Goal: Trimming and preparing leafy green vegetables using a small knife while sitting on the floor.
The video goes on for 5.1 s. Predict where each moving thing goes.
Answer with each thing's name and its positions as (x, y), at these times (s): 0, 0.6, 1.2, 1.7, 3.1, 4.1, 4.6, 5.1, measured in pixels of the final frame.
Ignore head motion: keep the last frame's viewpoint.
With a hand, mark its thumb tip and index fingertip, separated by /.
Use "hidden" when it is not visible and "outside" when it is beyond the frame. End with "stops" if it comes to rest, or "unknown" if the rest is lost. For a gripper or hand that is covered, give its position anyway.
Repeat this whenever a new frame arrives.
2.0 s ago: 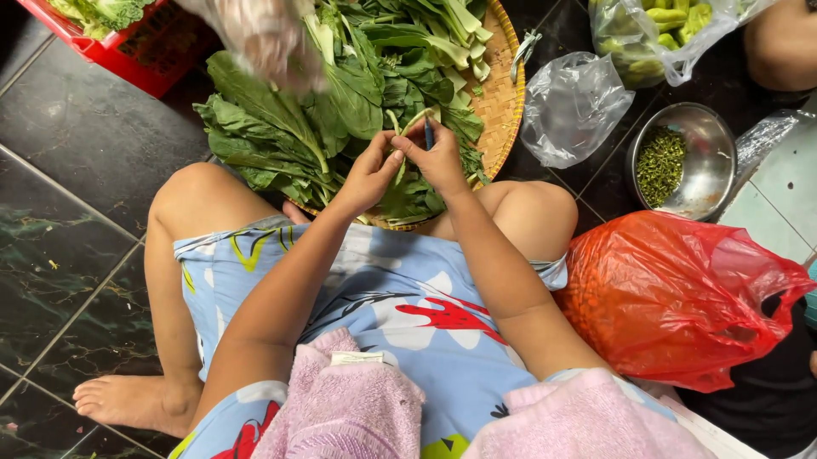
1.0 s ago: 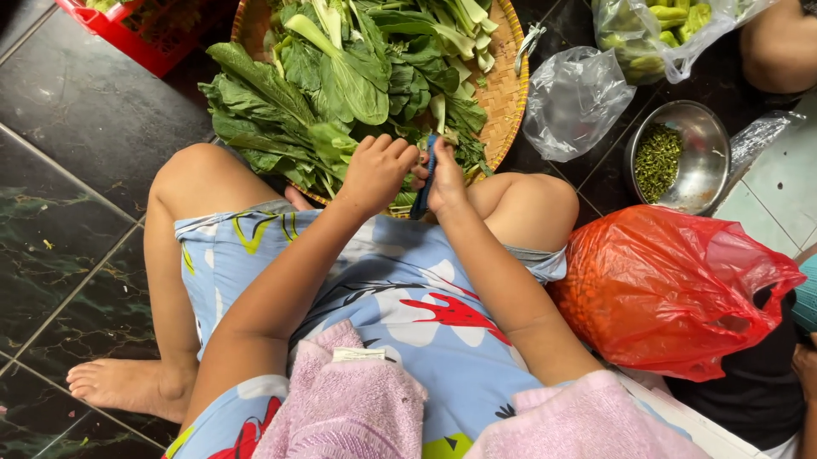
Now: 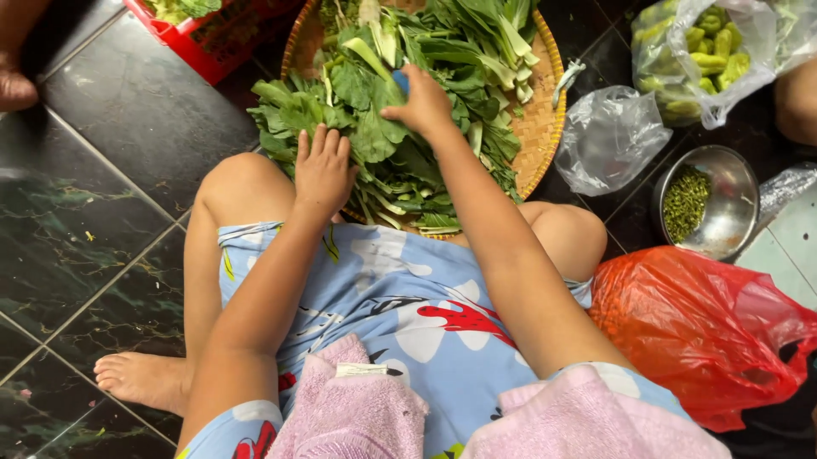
small blue knife: (401, 82) (445, 162) (440, 151) hidden (477, 126) (490, 141) (476, 159) (465, 170)
bok choy with thick pale stalk: (380, 92) (411, 148) (445, 146) (446, 149) (475, 119) (471, 159) (447, 166) (434, 151)
left hand: (355, 167)/(344, 143) (398, 121)/(410, 110) (426, 143)/(426, 145) (427, 153)/(425, 151) (448, 132)/(460, 111) (449, 168)/(453, 154) (456, 161)/(452, 158) (431, 157)/(426, 148)
right hand: (379, 111)/(400, 77) (420, 168)/(418, 158) (441, 157)/(443, 128) (443, 152)/(442, 140) (479, 128)/(478, 104) (483, 134)/(481, 124) (447, 165)/(450, 151) (449, 183)/(452, 176)

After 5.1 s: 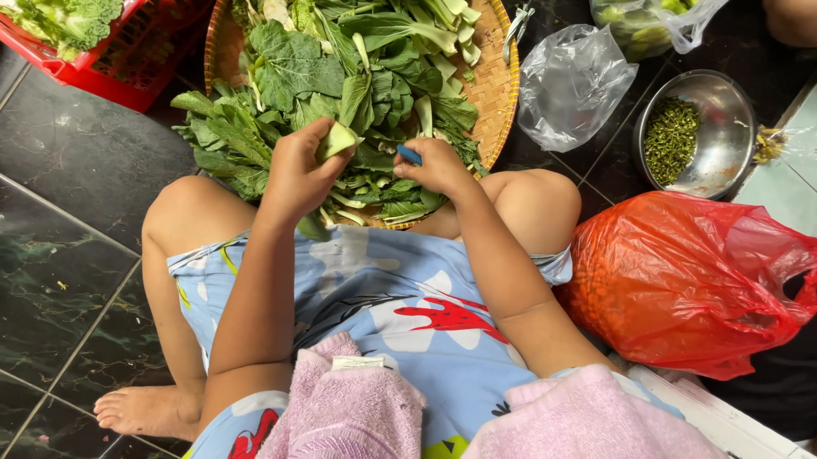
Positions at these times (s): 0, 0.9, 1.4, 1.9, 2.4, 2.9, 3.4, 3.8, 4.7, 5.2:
small blue knife: (408, 154) (497, 14) (457, 76) (398, 84) (355, 153) (357, 143) (429, 68) (438, 85) (383, 188) (402, 186)
bok choy with thick pale stalk: (329, 153) outside hidden hidden hidden hidden hidden hidden hidden hidden
broad dark green leaf: (294, 66) (294, 66) (310, 65) (247, 3) (210, 92) (219, 132) (198, 142) stops
oval bok choy leaf: hidden hidden hidden hidden hidden (384, 38) (388, 46) (398, 95) (329, 137) (349, 175)
left hand: (350, 153)/(345, 145) (271, 78)/(253, 54) (265, 50)/(279, 27) outside (216, 106)/(185, 82) (273, 137)/(211, 101) (312, 140)/(269, 96) (391, 127)/(403, 117) (363, 136)/(364, 144) (384, 154)/(387, 159)
right hand: (394, 172)/(397, 164) outside (423, 61)/(427, 48) (357, 88)/(360, 57) (321, 168)/(316, 156) (338, 152)/(340, 134) (395, 65)/(408, 73) (396, 89)/(398, 76) (385, 158)/(379, 135) (418, 143)/(404, 153)

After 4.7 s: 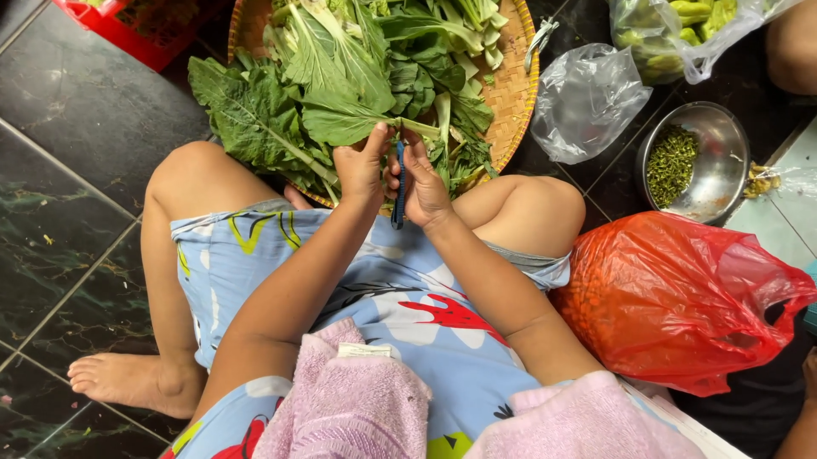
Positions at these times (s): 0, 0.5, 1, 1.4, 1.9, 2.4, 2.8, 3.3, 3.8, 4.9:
small blue knife: (400, 179) (415, 180) (396, 113) (411, 119) (440, 174) (435, 179) (424, 189) (420, 189) (416, 194) (514, 57)
oval bok choy leaf: (352, 121) (369, 161) (276, 110) stops
slender bok choy stalk: hidden hidden (372, 61) (358, 75) (402, 110) (378, 153) (369, 158) (367, 156) (370, 156) hidden
left hand: (389, 124)/(387, 133) (406, 145)/(408, 150) (297, 153)/(253, 129) (337, 81)/(355, 100) (395, 125)/(401, 125) (413, 136)/(409, 134) (412, 148)/(409, 146) (412, 148)/(409, 144) (414, 152)/(412, 149) (309, 45)/(334, 14)
right hand: (406, 149)/(402, 126) (436, 139)/(421, 148) (377, 127)/(385, 99) (389, 128)/(393, 120) (431, 138)/(424, 116) (427, 135)/(427, 130) (428, 140)/(421, 163) (430, 144)/(423, 160) (432, 148)/(427, 167) (519, 10)/(514, 19)

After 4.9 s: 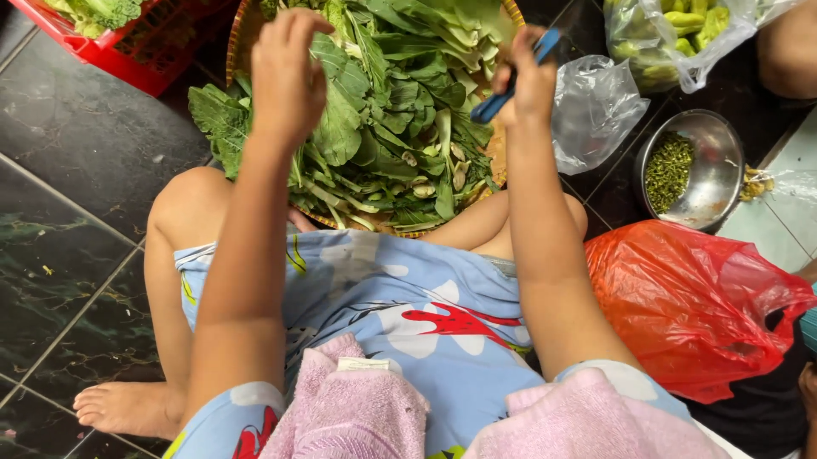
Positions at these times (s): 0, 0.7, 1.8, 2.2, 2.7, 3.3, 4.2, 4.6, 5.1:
small blue knife: (514, 77) (487, 85) (408, 175) (370, 123) (398, 117) (410, 157) (425, 209) (447, 185) (430, 136)
large light green veined leaf: (334, 112) outside (107, 105) (258, 128) (274, 117) (274, 117) (274, 117) (274, 117) hidden
narrow green leaf: hidden hidden (350, 91) (350, 91) (347, 108) (384, 174) (397, 166) (266, 139) (256, 132)
left hand: (311, 74)/(335, 44) outside (256, 135)/(242, 112) (274, 170)/(264, 173) (326, 175)/(349, 176) (376, 165)/(384, 148) (397, 169)/(396, 169) (362, 192)/(375, 188) (321, 185)/(332, 163)
right hand: (520, 32)/(513, 39) (464, 59)/(468, 50) (395, 192)/(407, 176) (366, 140)/(353, 98) (397, 123)/(373, 113) (421, 163)/(407, 144) (415, 162)/(416, 156) (467, 141)/(455, 149) (399, 134)/(407, 120)

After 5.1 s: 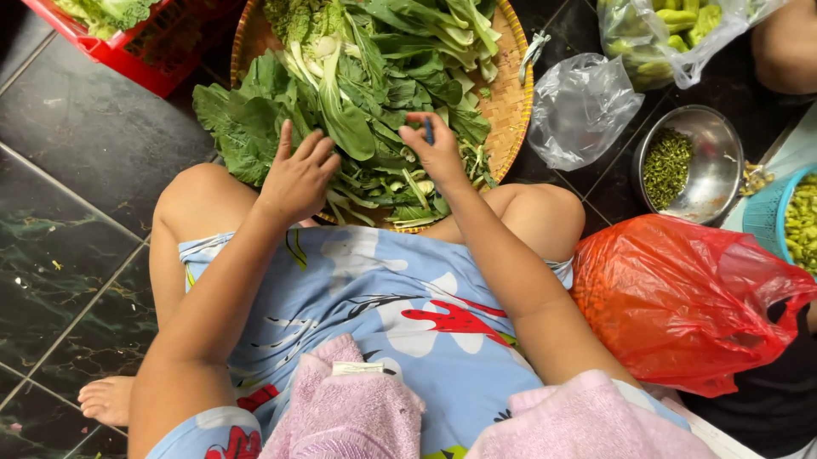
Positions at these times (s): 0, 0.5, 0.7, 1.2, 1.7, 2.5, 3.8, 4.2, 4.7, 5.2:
small blue knife: (429, 131) (371, 93) (389, 144) (434, 141) (447, 152) hidden (451, 149) (490, 60) (503, 81) (505, 95)
small curved bok choy: (342, 112) (351, 115) (364, 153) (396, 170) (399, 176) (384, 154) (367, 158) hidden hidden hidden
bunch of long leafy greens: hidden hidden hidden hidden hidden hidden hidden hidden (351, 95) (372, 78)
left hand: (324, 180)/(334, 159) (320, 144)/(313, 116) (349, 123)/(347, 117) (396, 170)/(402, 148) (404, 170)/(411, 168) (391, 152)/(391, 147) (424, 165)/(424, 148) (370, 130)/(361, 99) (374, 177)/(400, 145) (370, 135)/(401, 110)
right hand: (399, 129)/(407, 116) (350, 106)/(355, 102) (367, 163)/(368, 154) (402, 145)/(423, 122) (425, 134)/(426, 139) (409, 151)/(405, 133) (424, 164)/(424, 149) (487, 10)/(494, 9) (463, 105)/(498, 75) (391, 208)/(431, 147)

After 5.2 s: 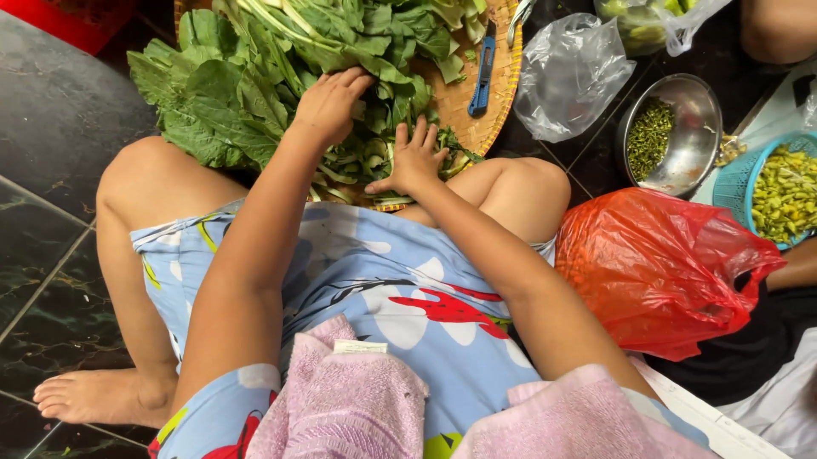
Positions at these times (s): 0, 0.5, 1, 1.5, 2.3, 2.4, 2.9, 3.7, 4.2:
pile of vegetable trimmings: (402, 156) (401, 131) (438, 116) (415, 136) (405, 158) (401, 151) (431, 138) (445, 164) (445, 164)
bunch of long leafy greens: (338, 38) (334, 52) (341, 41) (339, 25) (322, 47) (322, 47) (322, 47) (349, 16) outside
left hand: (339, 106)/(372, 77) (321, 140)/(347, 99) (349, 81)/(376, 53) (359, 84)/(354, 19) (369, 141)/(364, 135) (366, 135)/(364, 134) (388, 165)/(389, 157) (274, 6)/(292, 0) (297, 3)/outside
right hand: (365, 187)/(406, 119) (436, 140)/(436, 75) (490, 131)/(445, 94) (474, 146)/(428, 122) (445, 102)/(435, 110) (448, 98)/(441, 96) (427, 116)/(440, 125) (454, 90)/(454, 85) (465, 75)/(467, 69)

